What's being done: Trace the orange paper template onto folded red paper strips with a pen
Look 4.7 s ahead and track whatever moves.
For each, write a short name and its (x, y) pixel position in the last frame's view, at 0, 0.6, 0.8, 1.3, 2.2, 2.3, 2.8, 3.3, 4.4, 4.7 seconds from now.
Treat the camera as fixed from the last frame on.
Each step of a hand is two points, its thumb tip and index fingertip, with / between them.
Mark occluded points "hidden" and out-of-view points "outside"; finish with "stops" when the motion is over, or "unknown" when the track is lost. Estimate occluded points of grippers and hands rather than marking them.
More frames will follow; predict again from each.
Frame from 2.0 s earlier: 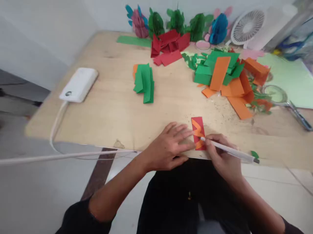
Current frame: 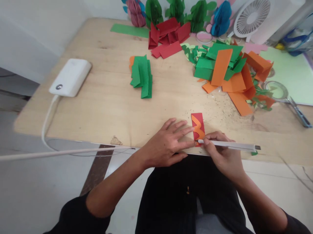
white pen: (229, 144) (229, 145) (228, 144) (228, 145) (234, 143) (233, 143) (234, 144) (244, 151) (228, 154) (229, 156)
wavy orange paper template: (199, 131) (199, 131) (199, 131) (199, 131) (199, 131) (199, 131) (199, 131) (199, 131) (201, 139) (210, 139)
folded red paper strip: (199, 129) (199, 129) (199, 129) (199, 129) (199, 129) (199, 129) (199, 129) (199, 129) (201, 130) (204, 135)
left hand: (187, 154)/(196, 145) (187, 155)/(196, 145) (187, 154)/(196, 145) (187, 154)/(196, 145) (187, 154)/(196, 145) (187, 155)/(196, 145) (187, 155)/(195, 146) (188, 157)/(196, 147) (196, 134)/(197, 136) (200, 137)/(202, 137)
right hand: (204, 140)/(203, 143) (205, 139)/(203, 143) (204, 139)/(203, 143) (205, 139)/(204, 143) (209, 137)/(208, 140) (210, 137)/(208, 139) (209, 137)/(208, 139) (223, 136)/(217, 130) (219, 141)/(216, 132) (216, 143)/(215, 134)

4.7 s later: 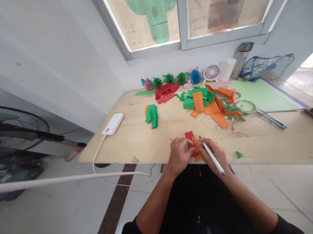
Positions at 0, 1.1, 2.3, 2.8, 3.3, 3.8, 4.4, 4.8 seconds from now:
white pen: (212, 157) (219, 153) (207, 134) stops
wavy orange paper template: (197, 146) (204, 145) (200, 137) stops
left hand: (190, 146)/(191, 145) (185, 133)/(186, 134) (189, 147)/(189, 144) stops
right hand: (200, 147)/(199, 142) (206, 143)/(206, 139) (192, 134)/(193, 135) (193, 133)/(194, 135) (194, 134)/(194, 136) stops

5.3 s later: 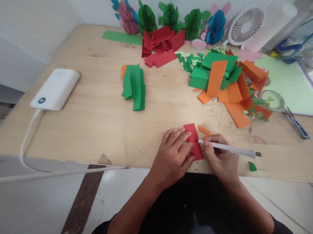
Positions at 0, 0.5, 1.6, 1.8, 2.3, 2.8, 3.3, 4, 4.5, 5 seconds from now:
white pen: (229, 148) (232, 149) (244, 161) (235, 163) (231, 164) (228, 164) (226, 164) (227, 168) (234, 170) (251, 156)
folded red paper strip: (194, 142) (194, 142) (194, 142) (194, 143) (190, 135) (190, 130) (173, 121) (148, 85) stops
left hand: (194, 154)/(193, 147) (194, 154)/(192, 148) (198, 161)/(195, 153) (197, 163)/(195, 156) (191, 148)/(187, 144) (194, 142)/(188, 136) (171, 134)/(169, 129) (156, 93)/(151, 78) (223, 76)/(214, 61) (217, 78)/(217, 79)
right hand: (204, 141)/(204, 143) (206, 141)/(206, 145) (224, 143)/(218, 135) (220, 148)/(216, 137) (222, 152)/(220, 140) (221, 154)/(219, 141) (220, 155)/(219, 143) (221, 155)/(220, 145) (226, 155)/(226, 144) (240, 142)/(234, 133)

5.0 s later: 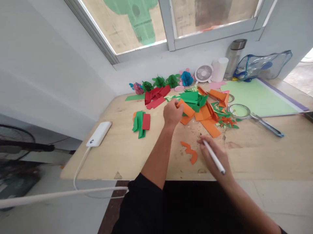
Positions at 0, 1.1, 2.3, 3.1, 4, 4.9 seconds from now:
white pen: (213, 155) (197, 163) (196, 156) (198, 160) (187, 161) (183, 159)
wavy orange paper template: (190, 152) (188, 149) (187, 150) (190, 150) (175, 151) (175, 154)
folded orange paper strip: (186, 109) (168, 147) (185, 118) stops
folded red paper strip: (158, 102) (158, 102) (160, 104) (175, 151) stops
left hand: (181, 107)/(180, 107) (159, 139)/(164, 129) (160, 100)/(157, 99) (170, 154)/(171, 148) (173, 158)/(175, 157) (171, 163)/(176, 155)
right hand: (201, 145)/(199, 139) (191, 156)/(189, 148) (191, 156)/(189, 148) (193, 154)/(191, 148) (179, 153)/(177, 148) (179, 154)/(175, 149)

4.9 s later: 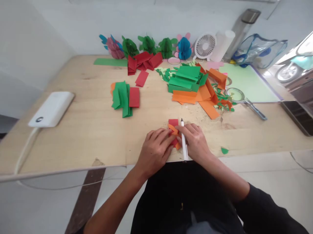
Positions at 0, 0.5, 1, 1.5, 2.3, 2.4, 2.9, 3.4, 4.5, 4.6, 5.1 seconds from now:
white pen: (184, 140) (249, 153) (242, 144) (234, 126) (191, 147) (190, 147) (187, 147) (181, 141) (182, 135) (179, 134) (174, 133)
folded red paper strip: (174, 132) (174, 131) (175, 132) (173, 132) (172, 133) (172, 133) (173, 132) (166, 138) (164, 144) stops
left hand: (172, 145)/(176, 137) (172, 145)/(176, 139) (172, 144)/(176, 138) (171, 144)/(176, 139) (166, 141)/(168, 140) (166, 141)/(168, 142) (174, 139)/(170, 145) (164, 143)/(163, 150) (157, 154)/(165, 147) (157, 154)/(165, 148) (158, 156)/(164, 150)
right hand: (179, 135)/(174, 130) (230, 143)/(226, 136) (231, 130)/(227, 127) (222, 114)/(219, 112) (182, 142)/(179, 137) (182, 143)/(178, 137) (180, 143)/(177, 135) (176, 138)/(174, 131) (178, 132)/(175, 126) (176, 132)/(173, 126) (177, 131)/(171, 126)

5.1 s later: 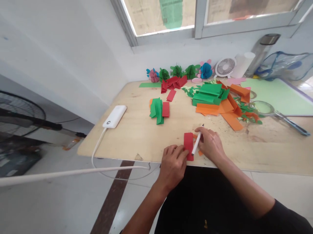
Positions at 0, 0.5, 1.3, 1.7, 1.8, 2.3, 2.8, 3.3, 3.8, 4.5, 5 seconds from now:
white pen: (198, 140) (194, 138) (194, 137) (203, 140) (210, 141) (190, 141) (187, 140) (189, 140) (196, 152) (196, 154) (194, 155)
wavy orange paper template: (198, 144) (196, 141) (199, 143) (198, 146) (202, 147) (185, 145) (184, 141) (185, 142) (186, 144) stops
left hand: (184, 157)/(189, 152) (185, 157)/(190, 152) (185, 158)/(189, 151) (185, 156)/(189, 151) (185, 155)/(188, 151) (180, 152)/(184, 148) (180, 151)/(186, 145) (179, 151)/(186, 146) (181, 151)/(186, 147) stops
right hand: (200, 138)/(195, 133) (197, 134)/(193, 129) (198, 136)/(193, 130) (200, 138)/(198, 132) (198, 137)/(198, 132) (186, 137)/(184, 135) (185, 135)/(182, 133) (187, 136)/(183, 134) (195, 146)/(187, 143) (196, 150)/(187, 146) (195, 149)/(186, 144)

